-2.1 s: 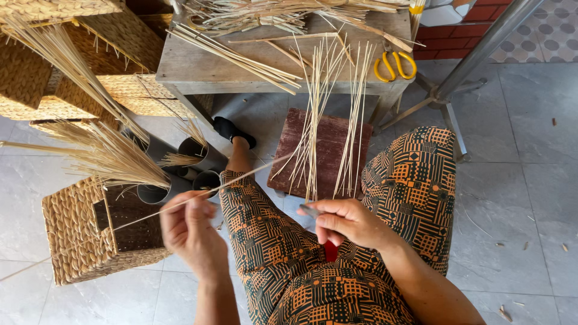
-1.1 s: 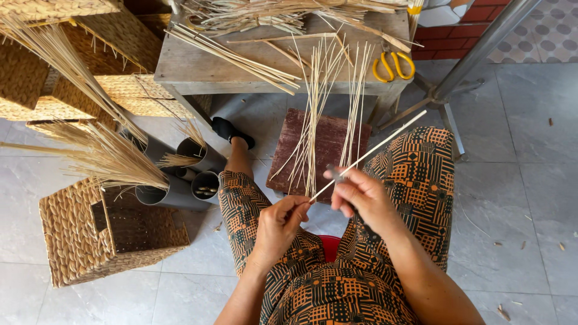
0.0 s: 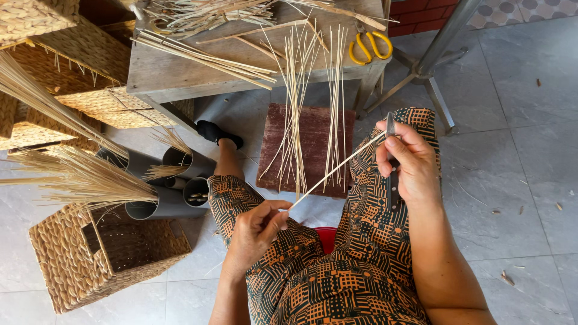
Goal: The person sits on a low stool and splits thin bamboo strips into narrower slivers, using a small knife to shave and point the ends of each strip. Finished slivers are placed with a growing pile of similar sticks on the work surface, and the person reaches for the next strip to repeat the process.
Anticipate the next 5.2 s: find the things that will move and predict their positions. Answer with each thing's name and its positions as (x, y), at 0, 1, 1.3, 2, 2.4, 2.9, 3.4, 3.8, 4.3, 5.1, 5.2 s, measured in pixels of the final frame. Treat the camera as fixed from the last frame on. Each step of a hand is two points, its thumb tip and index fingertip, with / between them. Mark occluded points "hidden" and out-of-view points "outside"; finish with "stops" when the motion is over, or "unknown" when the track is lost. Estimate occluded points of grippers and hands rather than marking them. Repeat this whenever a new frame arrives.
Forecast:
small black-handled knife: (392, 163) (368, 178) (404, 157) (365, 180) (395, 169) (362, 184) (380, 182) (351, 194) (370, 175) (359, 186) (366, 180)
thin bamboo strip: (303, 197) (298, 196) (283, 192) (294, 196) (280, 192) (298, 198) (289, 197) (298, 198) (297, 206) stops
left hand: (284, 214)/(287, 208) (284, 209)/(288, 208) (271, 207)/(275, 204) (282, 208)/(285, 206) (271, 204)/(276, 202) (287, 210)/(290, 207) (282, 204)/(288, 203) (289, 209)/(294, 205) (288, 214)/(294, 217) stops
right hand: (390, 139)/(380, 126) (357, 158)/(346, 145) (405, 132)/(398, 115) (355, 159)/(341, 149) (391, 144)/(379, 129) (348, 164)/(335, 154) (371, 161)/(358, 138) (333, 179)/(320, 165) (359, 155)/(347, 142) (344, 166)/(330, 154) (355, 160)/(342, 148)

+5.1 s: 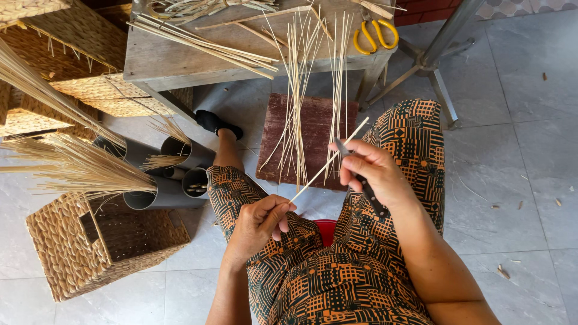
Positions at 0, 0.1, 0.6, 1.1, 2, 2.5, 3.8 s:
small black-handled knife: (360, 179) (368, 173) (401, 154) (361, 181) (397, 159) (379, 169) (398, 155)
right hand: (346, 158)/(332, 146) (357, 153)/(344, 141) (402, 129)/(391, 115) (348, 162)/(333, 145) (398, 137)/(390, 110) (370, 150)/(367, 116) (397, 134)/(403, 101)

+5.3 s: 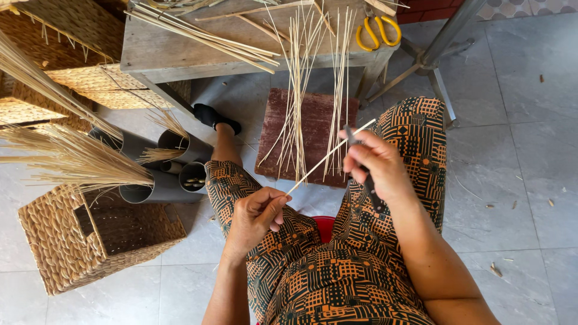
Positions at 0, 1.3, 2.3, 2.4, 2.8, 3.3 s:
small black-handled knife: (364, 170) (392, 160) (346, 186) (349, 184) (338, 190) (337, 189)
thin bamboo strip: (294, 188) (285, 183) (293, 186) (295, 189) (305, 171) (309, 160)
left hand: (284, 198)/(288, 201) (276, 195)/(280, 196) (284, 197)/(289, 199) (285, 198)/(289, 199) (298, 171)/(313, 166) (319, 151)/(325, 152)
right hand: (354, 149)/(342, 135) (389, 135)/(385, 107) (332, 177)/(318, 159) (335, 174)/(321, 157) (332, 185)/(316, 169) (329, 188)/(313, 179)

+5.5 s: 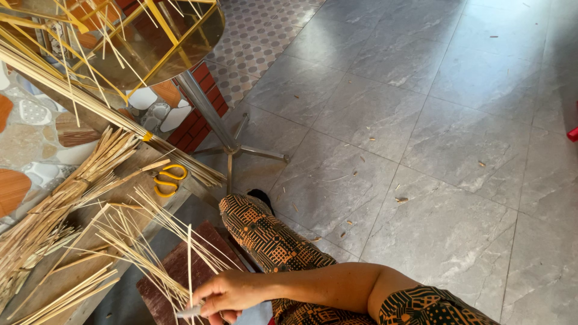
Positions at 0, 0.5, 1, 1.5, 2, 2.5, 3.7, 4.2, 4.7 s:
small black-handled knife: (217, 305) (232, 276) (227, 302) (246, 295) (287, 203) (262, 292) (257, 294) (239, 295) (216, 237)
thin bamboo strip: (191, 298) (197, 292) (185, 297) (222, 283) (227, 308) (228, 278) (215, 283) (192, 275) (191, 227)
right hand: (201, 315)/(182, 314) (205, 271)/(190, 273) (210, 310)/(188, 304) (233, 301)/(216, 303) (268, 187)/(257, 184) (248, 300)/(230, 299) (234, 310)/(231, 312) (205, 314)/(201, 315) (177, 243)/(182, 238)

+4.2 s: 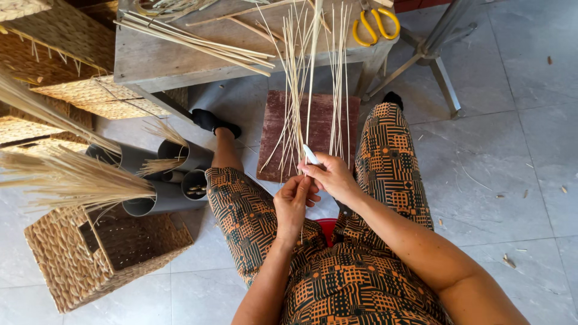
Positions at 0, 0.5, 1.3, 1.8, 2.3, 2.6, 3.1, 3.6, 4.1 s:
small black-handled knife: (325, 177) (347, 118) (320, 144) (321, 138) (324, 138) (326, 154) (352, 181) (344, 194) (337, 183)
thin bamboo strip: (308, 126) (339, 89) hidden hidden hidden hidden hidden hidden hidden
thin bamboo strip: hidden hidden hidden (301, 119) (303, 121) (302, 139) (286, 165) (280, 167) (330, 159)
left hand: (309, 174)/(314, 172) (295, 183)/(298, 177) (298, 178)/(298, 171) (298, 177)/(298, 171) (298, 178)/(298, 172) (293, 172)/(297, 166) (288, 176)/(293, 174) (278, 192)/(282, 185) (296, 206)/(297, 196)
right hand: (295, 163)/(290, 159) (319, 90)/(324, 90) (287, 123)/(289, 126) (290, 115)/(291, 119) (291, 117)/(291, 118) (293, 142)/(294, 142) (321, 165)/(317, 159) (333, 190)/(323, 172) (330, 183)/(316, 163)

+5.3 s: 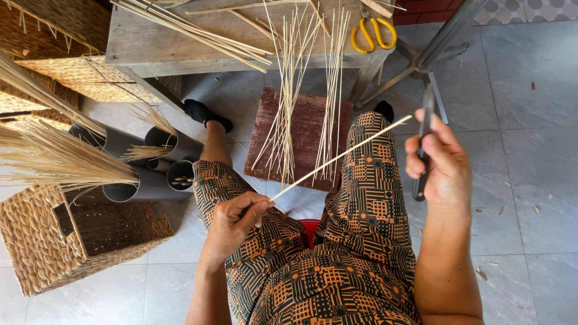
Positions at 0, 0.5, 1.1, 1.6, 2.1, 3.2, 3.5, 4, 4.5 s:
small black-handled knife: (424, 144) (315, 194) (339, 180) (400, 154) (331, 193) (423, 150) (330, 190) (329, 180) (324, 189)
thin bamboo strip: (305, 178) (294, 175) (316, 174) (304, 185) (302, 176) (289, 175) (307, 177) (307, 169) (305, 177)
left hand: (267, 204)/(271, 203) (278, 202)/(282, 201) (279, 204)/(283, 205) (273, 205)/(277, 206) (277, 200)/(282, 201) (265, 198)/(270, 200) (283, 202)/(284, 198) (282, 192)/(280, 181) (282, 199)/(289, 201)
right hand: (430, 138)/(423, 113) (311, 199)/(299, 177) (339, 176)/(326, 158) (402, 148)/(394, 128) (329, 197)/(317, 165) (428, 144)/(422, 121) (327, 185)/(314, 166) (325, 175)/(314, 163) (320, 187)/(307, 167)

